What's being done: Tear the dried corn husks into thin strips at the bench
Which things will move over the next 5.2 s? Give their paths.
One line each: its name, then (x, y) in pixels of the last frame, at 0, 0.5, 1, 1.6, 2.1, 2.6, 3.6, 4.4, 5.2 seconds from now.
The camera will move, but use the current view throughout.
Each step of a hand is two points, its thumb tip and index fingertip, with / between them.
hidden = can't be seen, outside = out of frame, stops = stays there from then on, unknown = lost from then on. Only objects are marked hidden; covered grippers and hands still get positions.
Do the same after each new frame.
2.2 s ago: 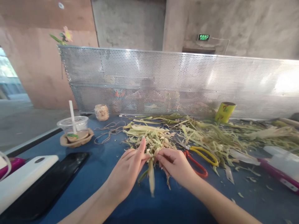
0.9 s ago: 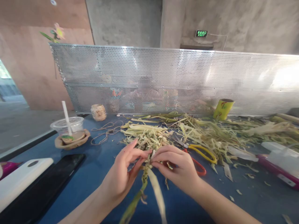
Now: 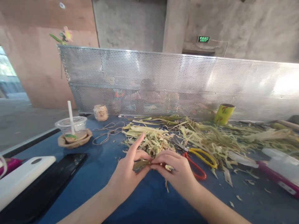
small woven corn husk piece: (149, 163) (153, 163) (149, 165) (154, 165) (154, 164) (153, 164) (156, 171) (152, 169) (151, 165)
left hand: (149, 162)/(142, 133) (145, 174)/(156, 167) (144, 186)/(161, 187) (148, 176)/(159, 174) (147, 163)/(128, 133) (148, 161)/(138, 136) (149, 170)/(134, 133) (150, 164)/(132, 135) (149, 162)/(133, 135)
right hand: (153, 166)/(152, 164) (152, 158)/(157, 167) (151, 168)/(150, 163) (157, 164)/(151, 166) (155, 159)/(156, 159) (154, 159)/(157, 160) (154, 174)/(154, 156) (154, 169)/(152, 171) (154, 164)/(155, 166)

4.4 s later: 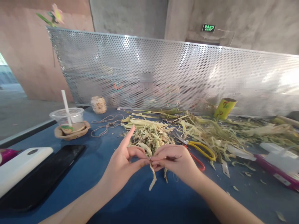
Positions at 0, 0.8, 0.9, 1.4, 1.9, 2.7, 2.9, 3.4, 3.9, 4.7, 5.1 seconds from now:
left hand: (150, 156)/(131, 127) (149, 154)/(132, 127) (149, 155)/(132, 127) (150, 154)/(136, 128) (151, 156)/(138, 130) (150, 159)/(137, 129) (149, 159)/(140, 130) (150, 155)/(137, 130) (151, 158)/(135, 129) (151, 159)/(135, 131) (152, 158)/(134, 132)
right hand: (154, 161)/(151, 163) (153, 156)/(154, 158) (153, 156)/(155, 157) (153, 154)/(153, 136) (153, 154)/(153, 139) (152, 157)/(155, 145) (152, 157)/(155, 146) (153, 157)/(155, 146) (152, 159)/(154, 146) (152, 158)/(154, 148) (158, 159)/(155, 156)

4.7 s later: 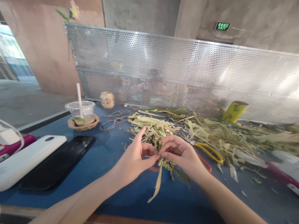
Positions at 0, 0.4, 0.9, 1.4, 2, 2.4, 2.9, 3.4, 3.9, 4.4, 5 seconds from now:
small woven corn husk piece: (163, 161) (162, 161) (159, 156) (165, 155) (164, 156) (163, 154) (162, 153) (159, 155) (159, 155) (155, 147) (168, 143)
left hand: (161, 154)/(144, 127) (161, 153)/(142, 128) (159, 154)/(138, 124) (158, 156)/(141, 125) (159, 156)/(136, 124) (161, 150)/(134, 122) (158, 153)/(131, 119) (154, 155)/(131, 121) (153, 152)/(134, 120) (152, 136)/(141, 119) (170, 146)/(160, 132)
right hand: (161, 154)/(163, 144) (167, 155)/(165, 152) (164, 156)/(160, 143) (168, 155)/(164, 150) (168, 152)/(164, 154) (170, 158)/(168, 162) (172, 159)/(164, 156) (167, 158)/(168, 169) (165, 162)/(172, 166) (161, 148)/(160, 151) (175, 143)/(175, 151)

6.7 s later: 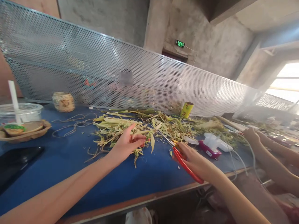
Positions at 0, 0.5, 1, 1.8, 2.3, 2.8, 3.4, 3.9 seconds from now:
small woven corn husk piece: (145, 134) (160, 130) (168, 126) (164, 133) (170, 139) (175, 138) (164, 129) (162, 135)
scissors with red and yellow handles: (177, 151) (188, 150) (198, 145) (191, 154) (192, 156) (196, 153) (191, 156) (185, 154)
left hand: (145, 138)/(134, 123) (161, 136)/(150, 118) (173, 130)/(160, 121) (166, 142)/(156, 123) (171, 148)/(162, 128) (179, 144)/(170, 126) (163, 132)/(161, 119) (162, 135)/(162, 120)
right hand: (171, 155)/(173, 151) (183, 156)/(186, 160) (192, 147)/(198, 155) (187, 160)/(191, 161) (187, 159)/(194, 167) (191, 154)/(198, 163) (190, 164)/(193, 165) (184, 162)/(188, 162)

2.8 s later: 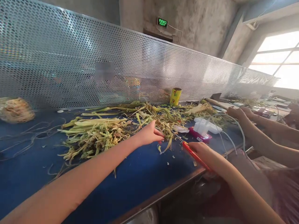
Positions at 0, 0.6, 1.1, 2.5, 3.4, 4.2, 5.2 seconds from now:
small woven corn husk piece: (162, 133) (146, 125) (145, 133) (142, 118) (92, 141) (85, 144) (93, 143)
scissors with red and yellow handles: (186, 145) (180, 152) (173, 151) (175, 133) (154, 140) (156, 141) (156, 141)
left hand: (165, 140)/(155, 120) (145, 130)/(143, 114) (143, 135)/(144, 114) (143, 118)/(137, 107) (91, 141)/(90, 133) (82, 145)/(73, 122) (93, 148)/(97, 127)
right hand: (181, 148)/(189, 156) (179, 162)/(183, 160) (171, 162)/(177, 159) (175, 135)/(181, 135) (151, 140)/(157, 142) (153, 122)/(151, 120) (92, 137)/(102, 144)

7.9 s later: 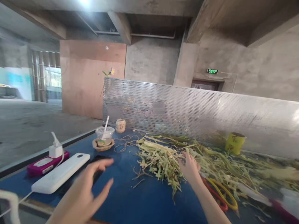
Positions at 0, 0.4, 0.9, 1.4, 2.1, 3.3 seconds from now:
long pale corn husk: (153, 145) (153, 145) (153, 145) (153, 145) (153, 145) (160, 138)
left hand: (107, 178)/(104, 163) (102, 165)/(98, 154) (99, 166)/(95, 157) (99, 167)/(94, 158) (100, 164)/(99, 153) (152, 138)/(153, 135)

